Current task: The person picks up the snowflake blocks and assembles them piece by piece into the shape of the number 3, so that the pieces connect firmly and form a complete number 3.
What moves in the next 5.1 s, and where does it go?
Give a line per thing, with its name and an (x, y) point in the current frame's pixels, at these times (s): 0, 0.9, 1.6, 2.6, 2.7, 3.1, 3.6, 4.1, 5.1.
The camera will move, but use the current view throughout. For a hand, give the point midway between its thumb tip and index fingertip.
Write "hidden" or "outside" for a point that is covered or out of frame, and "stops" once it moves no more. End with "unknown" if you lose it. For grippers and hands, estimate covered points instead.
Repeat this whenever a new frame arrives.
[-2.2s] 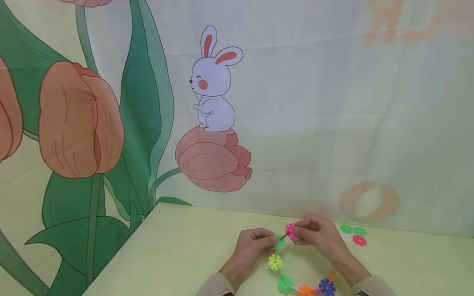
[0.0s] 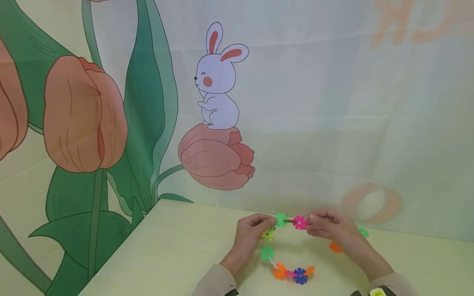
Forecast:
multicolored snowflake block assembly: (281, 220) (287, 224) (295, 232) (301, 240) (300, 239) (298, 237) stops
orange snowflake block: (335, 247) (336, 249) (325, 231) (301, 226) (300, 225) (297, 223) (296, 220) (294, 221) (293, 224)
left hand: (273, 213) (279, 218) (286, 224) (292, 229) (291, 229) (290, 227) stops
right hand: (304, 212) (327, 236) (317, 220) (295, 215) (295, 215) (291, 215) (290, 215) (289, 215) (289, 218)

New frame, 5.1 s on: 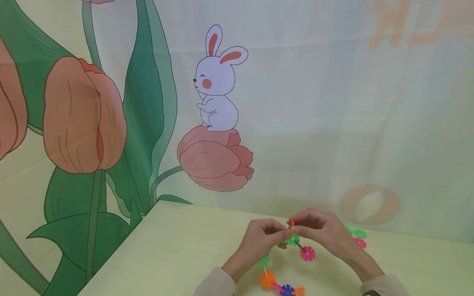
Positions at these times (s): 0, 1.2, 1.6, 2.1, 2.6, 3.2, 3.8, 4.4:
orange snowflake block: (292, 225) (291, 233) (292, 234) (293, 234) stops
pink snowflake block: (305, 225) (305, 225) (304, 225) (305, 226) (307, 227) (310, 216) (301, 219) (295, 223)
right hand: (288, 220) (305, 212) (297, 219) (297, 221) (300, 221) (301, 207) (298, 211) (291, 213)

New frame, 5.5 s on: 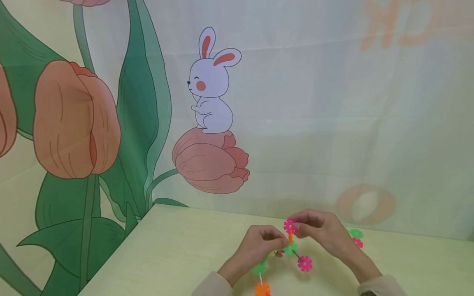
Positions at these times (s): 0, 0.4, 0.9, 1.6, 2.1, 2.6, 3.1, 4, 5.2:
orange snowflake block: (316, 232) (316, 232) (316, 232) (316, 232) (317, 232) (317, 233) (305, 217) (299, 220) (292, 223)
left hand: (285, 234) (281, 221) stops
right hand: (287, 219) (286, 220) (304, 207) (307, 220) (309, 226) (310, 223) (299, 209) (295, 215) (289, 217)

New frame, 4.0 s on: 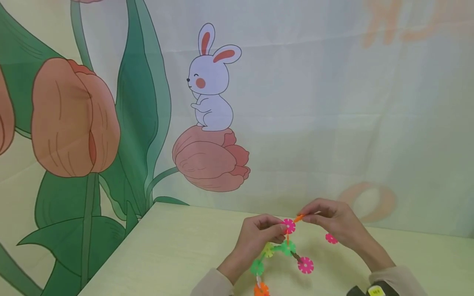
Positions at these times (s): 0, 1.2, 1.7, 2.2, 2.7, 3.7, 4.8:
orange snowflake block: (300, 218) (294, 220) (287, 215) (283, 214) (286, 214) (291, 220) (291, 223)
pink snowflake block: (332, 238) (332, 238) (332, 238) (332, 238) (331, 236) (299, 210) (295, 211)
right hand: (296, 212) (290, 214) (299, 205) (320, 223) (323, 229) (298, 202) (294, 207)

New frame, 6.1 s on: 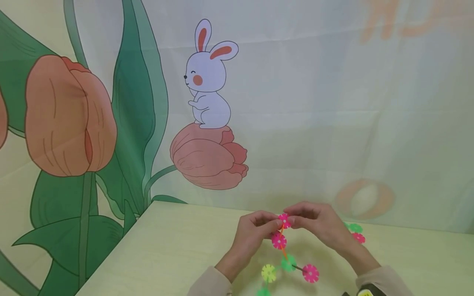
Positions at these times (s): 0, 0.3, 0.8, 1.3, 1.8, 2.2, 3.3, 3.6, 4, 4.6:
pink snowflake block: (325, 222) (325, 222) (325, 220) (323, 225) (322, 230) (323, 231) (298, 215) stops
right hand: (284, 211) (303, 201) (316, 215) (315, 220) (314, 225) (315, 225) (295, 211) stops

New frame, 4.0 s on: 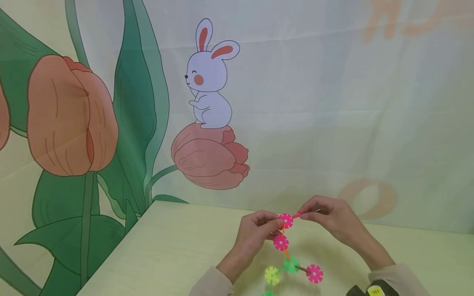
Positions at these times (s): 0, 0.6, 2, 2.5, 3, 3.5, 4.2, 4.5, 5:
pink snowflake block: (298, 215) (297, 217) (283, 213) (282, 211) (284, 212) (287, 215) (289, 217) stops
white snowflake block: hidden hidden (347, 237) (347, 237) (334, 222) (311, 202) (295, 208) stops
right hand: (295, 211) (293, 213) (323, 206) (337, 228) (329, 215) (309, 197) (294, 201) stops

